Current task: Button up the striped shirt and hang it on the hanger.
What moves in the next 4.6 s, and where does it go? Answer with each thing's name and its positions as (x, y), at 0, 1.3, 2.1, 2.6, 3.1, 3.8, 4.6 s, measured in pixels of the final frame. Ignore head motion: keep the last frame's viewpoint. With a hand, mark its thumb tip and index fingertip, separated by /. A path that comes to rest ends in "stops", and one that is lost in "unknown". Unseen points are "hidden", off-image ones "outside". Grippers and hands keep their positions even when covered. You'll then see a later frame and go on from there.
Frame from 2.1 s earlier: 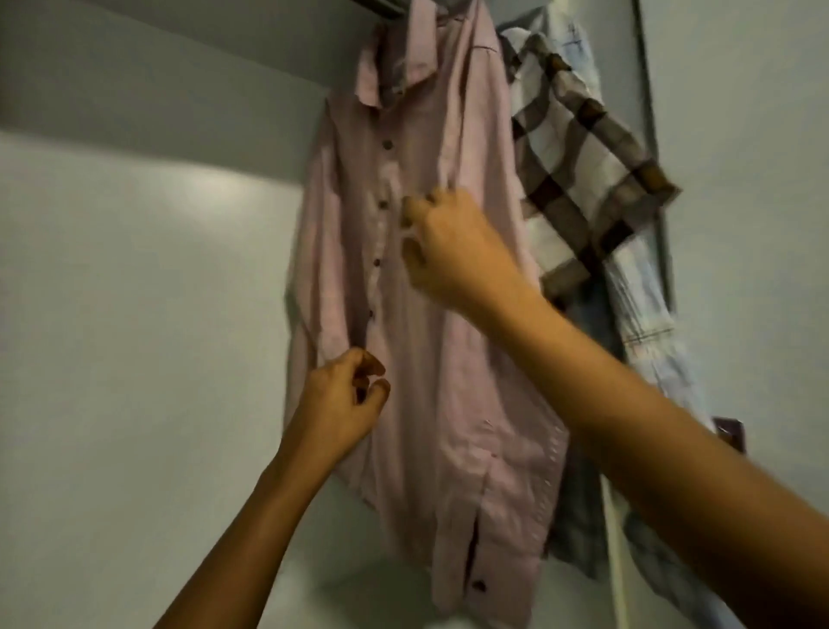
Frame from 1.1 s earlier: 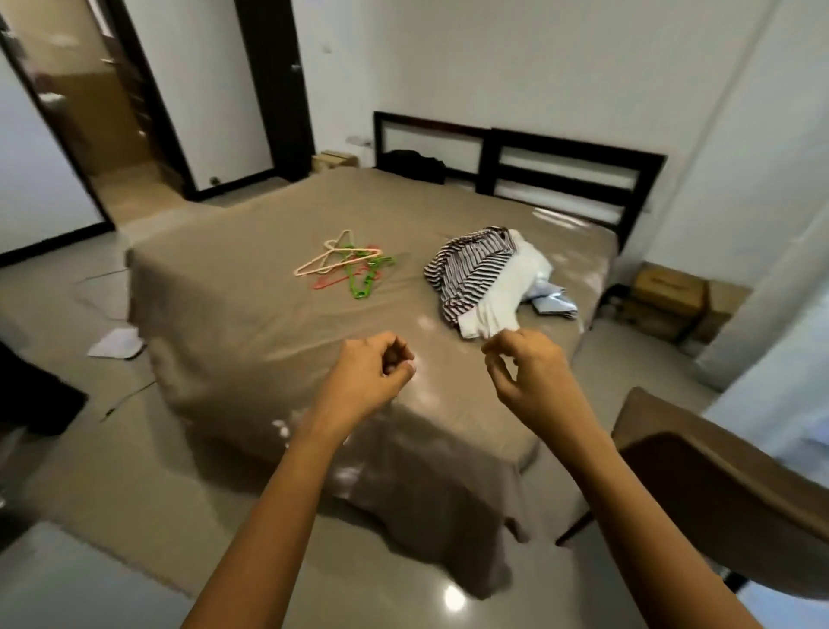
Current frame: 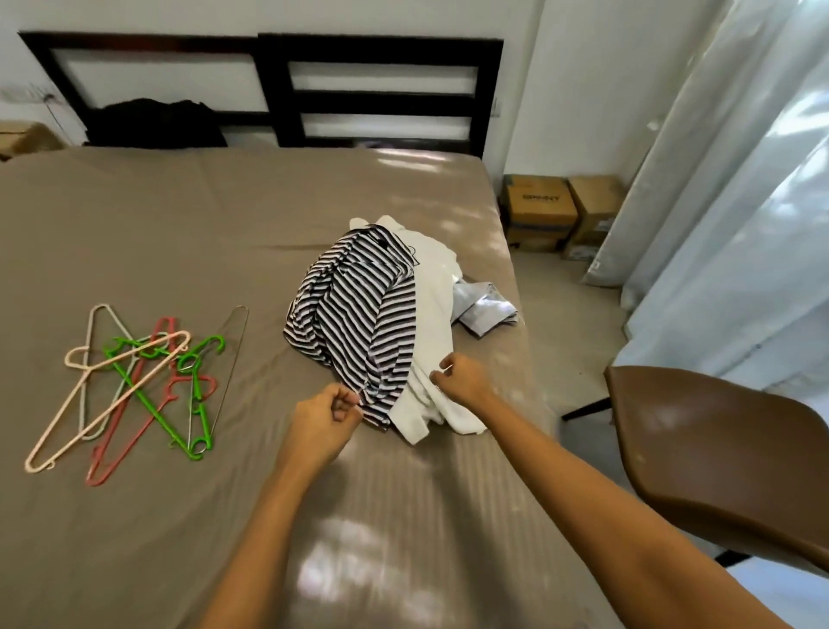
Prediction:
black and white striped shirt: (359, 315) (383, 408) (443, 497) (420, 482) (404, 416) (408, 418) (413, 418)
left hand: (357, 409)/(358, 403) (361, 386)/(370, 322) (345, 387)/(331, 349) (318, 310)/(316, 328) (373, 441)/(356, 439) (364, 466)/(364, 468) (376, 523)/(371, 527)
right hand: (434, 371)/(442, 364) (413, 440)/(396, 448) (544, 402)/(536, 389) (493, 348)/(497, 347) (428, 447)/(464, 450) (477, 501)/(481, 497) (437, 541)/(447, 550)

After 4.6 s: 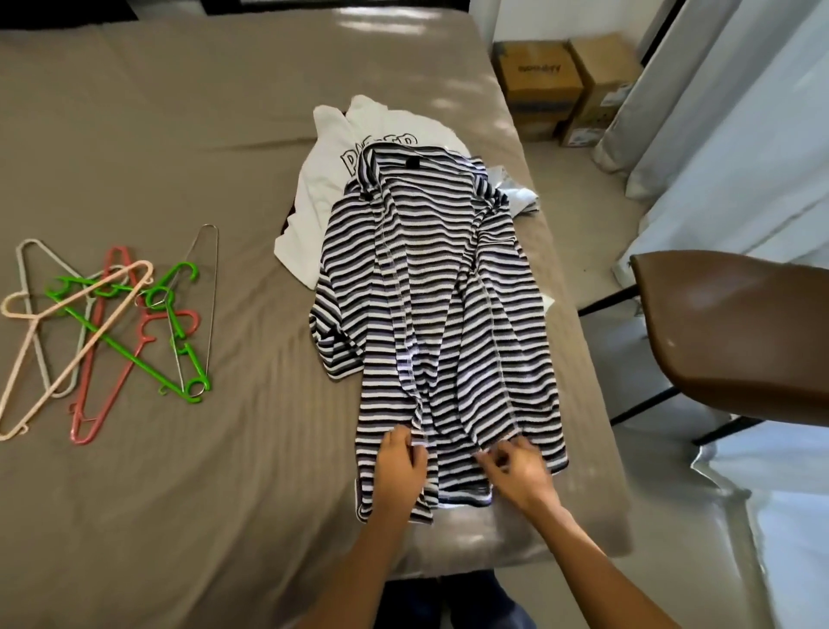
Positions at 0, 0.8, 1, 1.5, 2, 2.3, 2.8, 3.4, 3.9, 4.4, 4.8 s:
black and white striped shirt: (434, 331) (424, 332) (422, 331) (432, 338) (434, 340) (434, 338) (425, 337) (421, 334) (419, 342) (414, 349) (414, 347)
left hand: (415, 443)/(412, 448) (417, 475)/(426, 484) (423, 505)/(419, 498) (410, 491)/(410, 493) (414, 464)/(422, 463) (423, 461)/(423, 459) (434, 471)/(453, 471) (450, 438)/(426, 464) (424, 440)/(440, 452) (449, 508)/(433, 520) (431, 483)/(432, 506)
right hand: (483, 452)/(494, 459) (509, 453)/(513, 446) (492, 458)/(509, 441) (562, 481)/(570, 461) (521, 462)/(539, 446) (537, 458)/(539, 458) (459, 493)/(488, 462) (432, 498)/(427, 465) (441, 387)/(446, 399) (402, 440)/(401, 403) (436, 466)/(453, 474)

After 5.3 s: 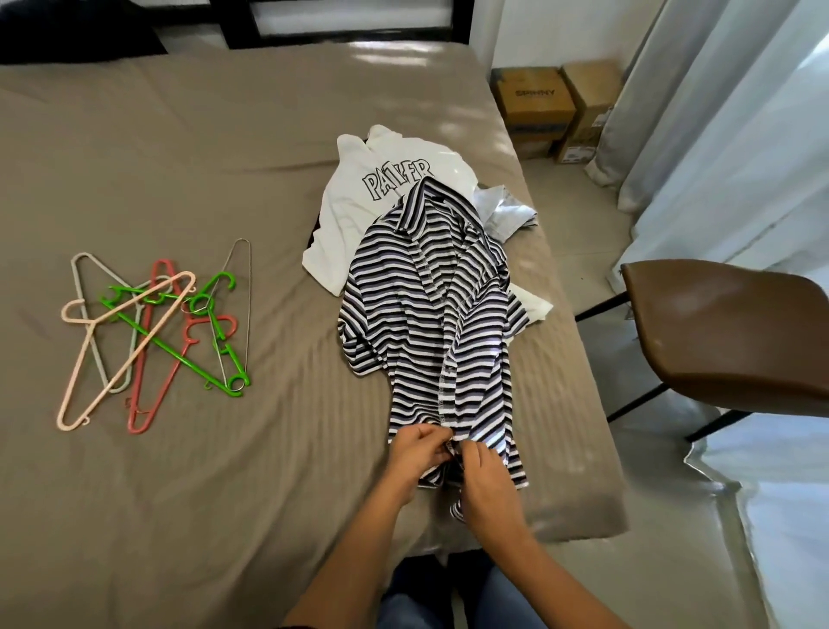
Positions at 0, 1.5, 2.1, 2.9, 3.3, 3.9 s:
left hand: (449, 434)/(448, 443) (452, 434)/(456, 428) (469, 446)/(453, 427) (467, 452)/(450, 449) (455, 450)/(446, 443) (468, 418)/(468, 432)
right hand: (469, 474)/(459, 455) (470, 437)/(471, 434) (476, 453)/(477, 445) (469, 465)/(469, 464) (470, 459)/(470, 457) (480, 424)/(475, 425)

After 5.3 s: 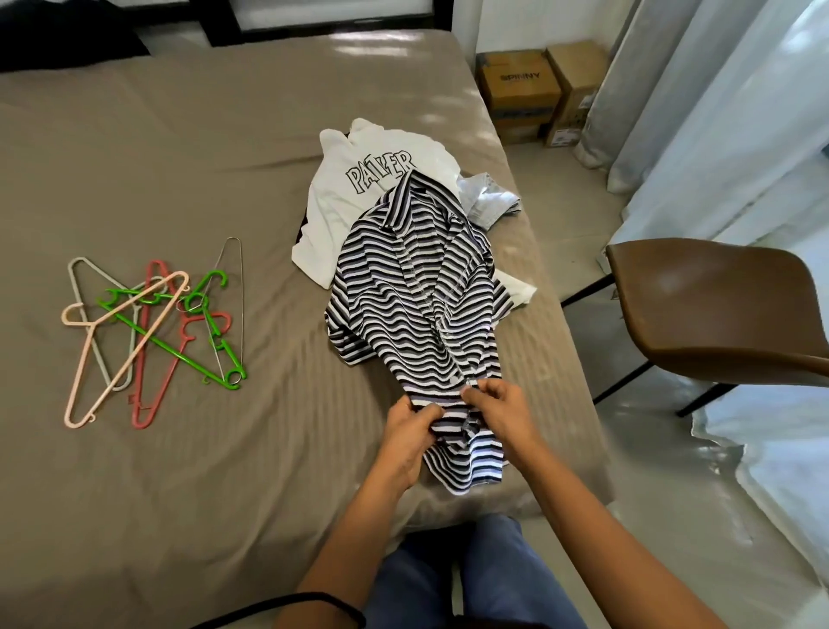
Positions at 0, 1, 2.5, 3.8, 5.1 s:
left hand: (445, 410)/(448, 389) (456, 400)/(448, 391) (446, 396)/(439, 414) (462, 349)/(454, 357) (451, 374)/(448, 363)
right hand: (455, 392)/(466, 404) (461, 394)/(461, 381) (450, 409)/(452, 407) (461, 386)/(452, 368) (454, 371)/(456, 360)

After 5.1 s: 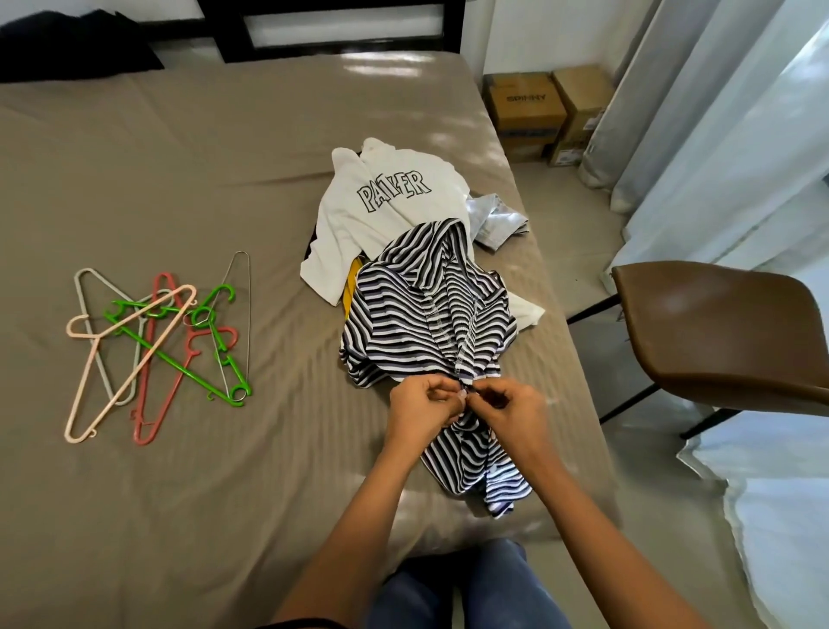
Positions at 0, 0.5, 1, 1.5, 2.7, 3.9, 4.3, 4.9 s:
black and white striped shirt: (435, 350) (435, 350) (436, 349) (435, 350) (436, 356) (444, 367) stops
left hand: (465, 401)/(463, 390) (461, 401)/(447, 380) (457, 395)/(447, 377) (450, 393)/(434, 386) (464, 390)/(462, 387) (419, 362)/(417, 360) (464, 381)/(465, 370) (463, 388)/(452, 379)
right hand: (468, 398)/(470, 386) (467, 403)/(464, 391) (468, 399)/(466, 392) (465, 399)/(462, 401) (470, 409)/(474, 395) (511, 392)/(533, 396) (470, 387)/(471, 368) (483, 376)/(484, 374)

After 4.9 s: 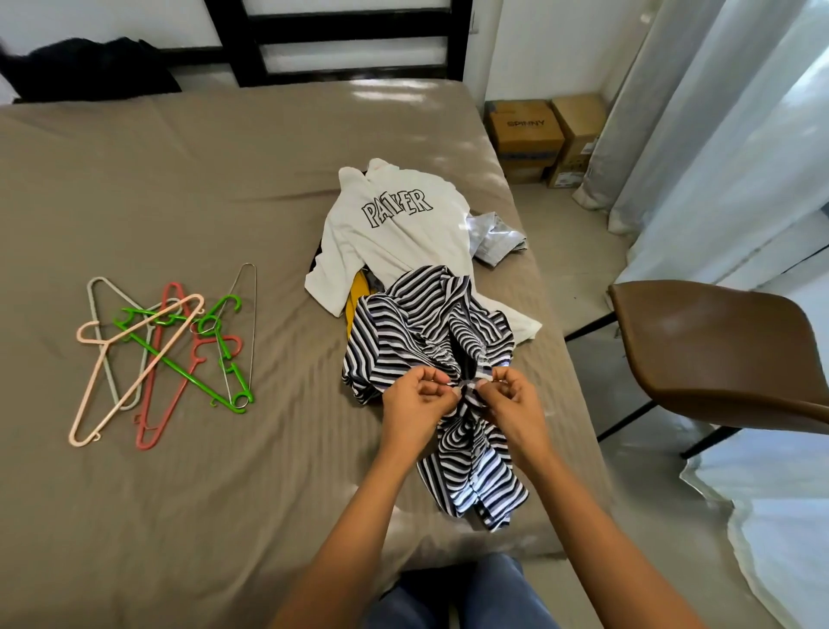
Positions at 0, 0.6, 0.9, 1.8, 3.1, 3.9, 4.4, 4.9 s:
black and white striped shirt: (440, 374) (442, 373) (439, 374) (438, 374) (435, 380) (441, 395) (443, 411) (449, 423)
left hand: (458, 394)/(448, 385) (415, 394)/(416, 382) (414, 386)/(416, 374) (446, 404)/(441, 381) (449, 423)/(432, 422) (446, 394)/(450, 402) (425, 414)/(416, 419) (450, 396)/(431, 382)
right hand: (477, 383)/(478, 381) (545, 355)/(552, 362) (509, 354)/(517, 341) (463, 406)/(450, 394) (452, 390)/(457, 406) (481, 405)/(482, 396) (484, 446)/(496, 448) (460, 386)/(476, 371)

